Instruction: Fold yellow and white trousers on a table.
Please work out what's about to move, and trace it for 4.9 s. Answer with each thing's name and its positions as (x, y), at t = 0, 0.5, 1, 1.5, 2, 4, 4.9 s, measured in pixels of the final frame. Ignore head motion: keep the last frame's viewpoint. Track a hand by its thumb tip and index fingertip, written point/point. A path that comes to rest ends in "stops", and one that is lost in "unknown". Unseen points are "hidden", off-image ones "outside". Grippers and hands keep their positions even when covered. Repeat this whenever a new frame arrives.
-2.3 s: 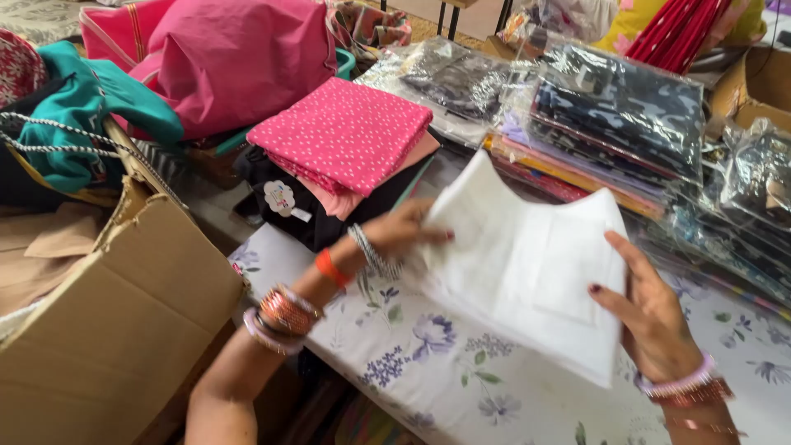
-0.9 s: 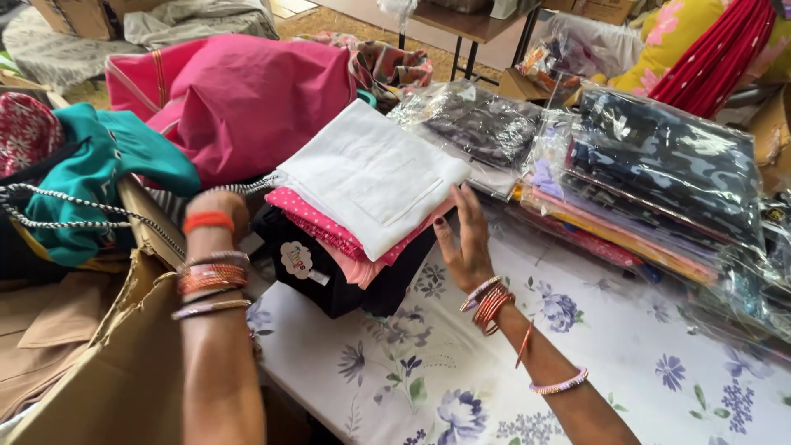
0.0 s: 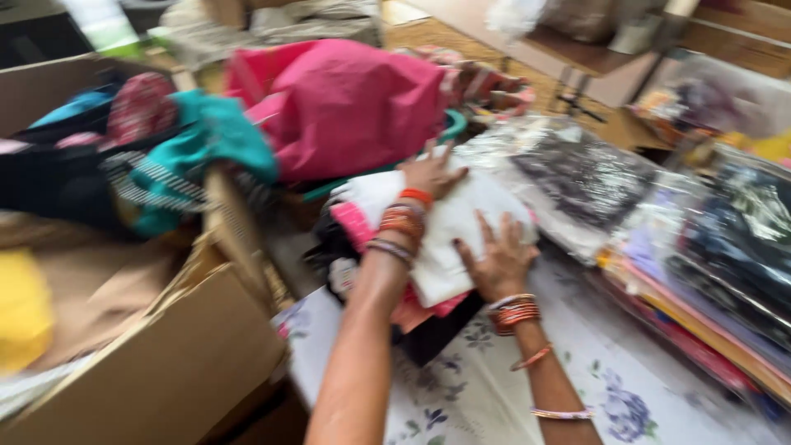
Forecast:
folded white trousers: (451, 229) (450, 213) stops
yellow cargo trousers: (19, 309) (19, 309) (19, 309) (12, 267) outside outside outside
left hand: (469, 171)/(449, 140) (423, 160)/(431, 143) (253, 169)/(251, 163) outside (15, 267)/(22, 263) outside outside
right hand: (455, 245)/(479, 213) (482, 368)/(483, 331) outside/(496, 442) outside outside outside outside

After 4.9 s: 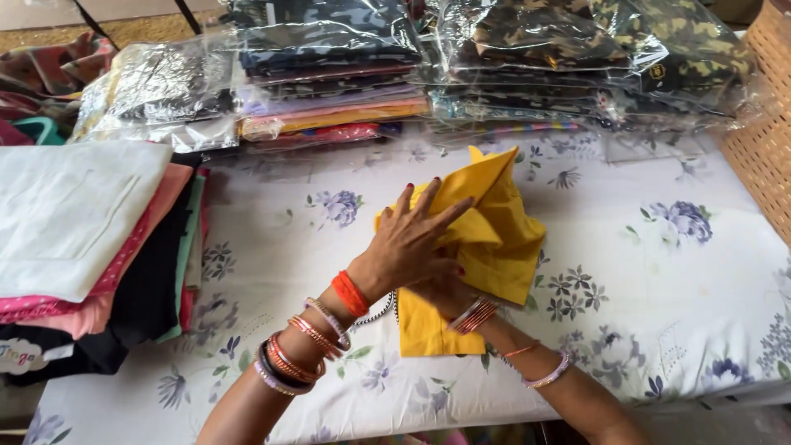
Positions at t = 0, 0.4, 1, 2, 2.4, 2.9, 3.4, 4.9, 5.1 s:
yellow cargo trousers: (480, 241) (434, 217) (401, 245) (404, 286) (399, 295) (412, 297) (392, 274) (388, 268) (376, 256)
left hand: (452, 266)/(465, 193) (361, 183)/(343, 191) (285, 307)/(289, 276) (314, 131)/(322, 141) (249, 274)/(255, 259) (328, 288)/(319, 261) (283, 260)/(259, 226) (298, 287)/(291, 265) (277, 276)/(272, 249)
right hand: (406, 269)/(425, 228) (415, 289)/(408, 242) (563, 230)/(525, 201) (501, 266)/(504, 213) (525, 251)/(519, 230) (552, 277)/(558, 265) (562, 228)/(572, 209) (304, 148)/(298, 126) (410, 121)/(402, 105)

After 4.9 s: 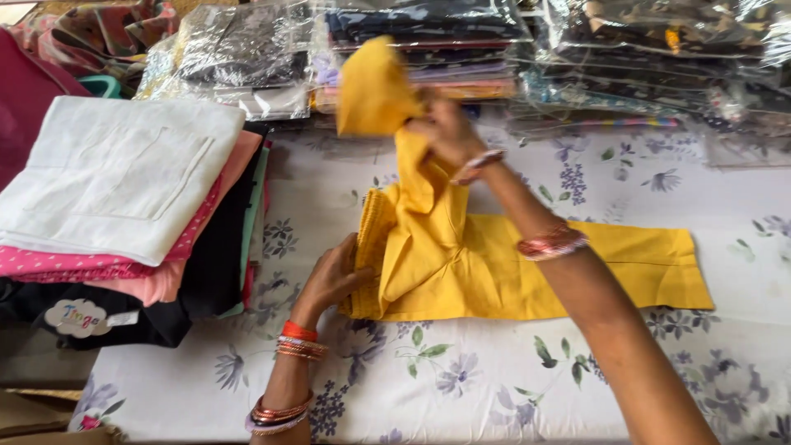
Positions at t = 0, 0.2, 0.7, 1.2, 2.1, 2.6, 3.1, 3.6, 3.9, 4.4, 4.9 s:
yellow cargo trousers: (476, 266) (472, 252) (479, 264) (479, 266) (522, 285) (549, 271) (539, 271) (525, 260) (527, 282) (527, 284) (525, 277)
left hand: (374, 274)/(366, 250) (358, 261)/(350, 231) (346, 260)/(332, 230) (361, 250)/(335, 236) (403, 294)/(384, 256) (438, 233)/(444, 220) (432, 213)/(415, 206) (424, 218)/(417, 210) (441, 229)/(434, 220) (409, 215)/(392, 201) (400, 221)/(405, 202)
right hand: (404, 129)/(400, 104) (539, 110)/(529, 92) (489, 346)/(452, 297) (676, 254)/(697, 248) (710, 252)/(739, 227) (479, 290)/(477, 227) (491, 305)/(479, 305) (494, 300)/(476, 279) (557, 298)/(549, 247) (697, 264)/(740, 235) (700, 243)/(716, 236)

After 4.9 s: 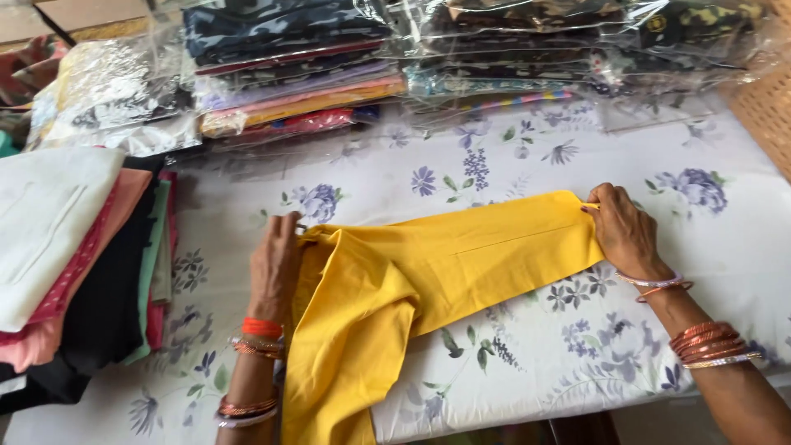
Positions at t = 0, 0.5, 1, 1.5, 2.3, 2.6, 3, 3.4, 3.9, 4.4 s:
yellow cargo trousers: (420, 272) (425, 279) (412, 274) (425, 274) (423, 274) (418, 270) (403, 272) (434, 256) (435, 256) (420, 270)
left hand: (295, 238)/(294, 218) (301, 336)/(278, 315) (282, 329)/(264, 297) (375, 268)/(389, 247) (418, 278)/(377, 230) (357, 229)/(341, 240) (354, 233)/(352, 228) (349, 229)/(345, 233) (352, 234)/(350, 231) (359, 233)/(359, 225)
right hand: (586, 208)/(598, 199) (603, 235)/(626, 193) (605, 244)/(613, 214) (472, 268)/(464, 228) (432, 281)/(426, 231) (435, 284)/(427, 235) (415, 274)/(410, 230) (380, 290)/(369, 248) (395, 291)/(383, 247) (588, 233)/(597, 198)

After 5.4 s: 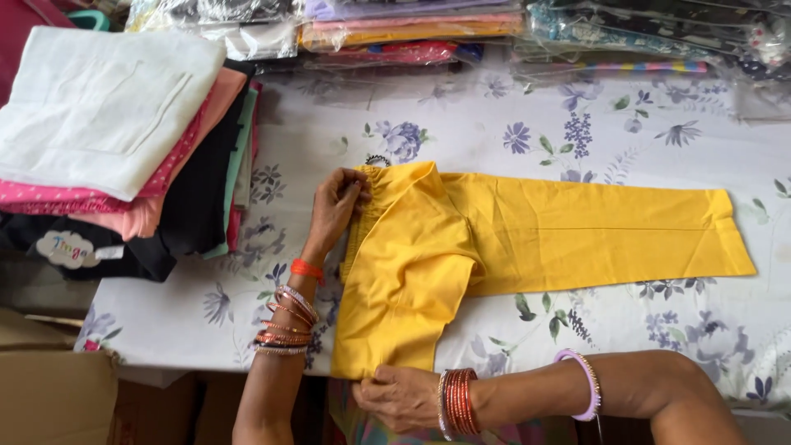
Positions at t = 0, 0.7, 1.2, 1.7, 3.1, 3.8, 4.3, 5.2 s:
yellow cargo trousers: (501, 235) (506, 221) (514, 227) (520, 226) (518, 227) (505, 233) stops
left hand: (357, 183)/(364, 181) (359, 180)/(367, 176) (374, 186)/(370, 175) (385, 289)/(391, 254) (328, 261)/(358, 233) (308, 257)/(331, 240) (430, 236)/(443, 202) (414, 199)/(394, 158)
right hand: (389, 405)/(371, 392) (656, 187)/(667, 168) (732, 228)/(753, 203) (740, 239)/(739, 218) (721, 265)/(763, 227) (723, 270)/(745, 234) (622, 228)/(644, 181) (658, 220)/(683, 181)

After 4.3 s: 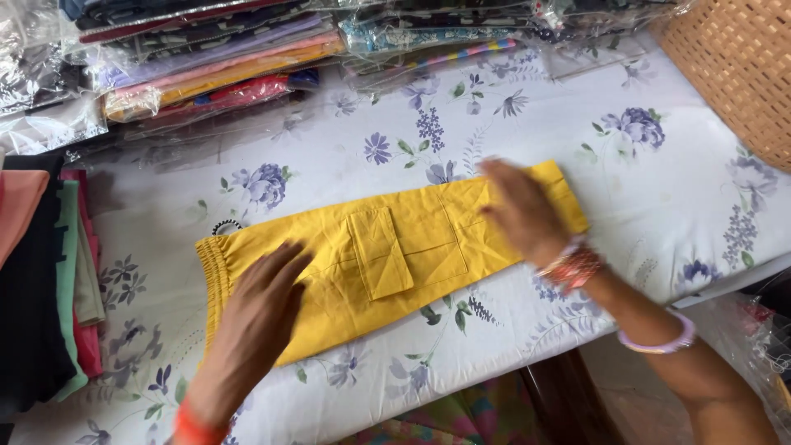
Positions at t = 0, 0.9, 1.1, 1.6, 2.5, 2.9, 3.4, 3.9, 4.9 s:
yellow cargo trousers: (389, 260) (389, 260) (389, 260) (389, 260) (389, 260) (389, 260) (392, 258) (393, 255) (396, 294)
left hand: (307, 290)/(308, 251) (289, 251)/(254, 216) (357, 244)/(326, 200) (325, 341)/(299, 290) (298, 252)/(280, 208) (292, 245)/(272, 202) (273, 379)/(264, 345) (246, 352)/(255, 326) (112, 307)/(113, 283)
right hand: (482, 211)/(482, 166) (513, 189)/(519, 150) (414, 230)/(418, 173) (522, 235)/(517, 187) (508, 184)/(509, 145) (524, 166)/(528, 128) (521, 170)/(526, 133) (523, 167)/(525, 134) (615, 159)/(615, 158)

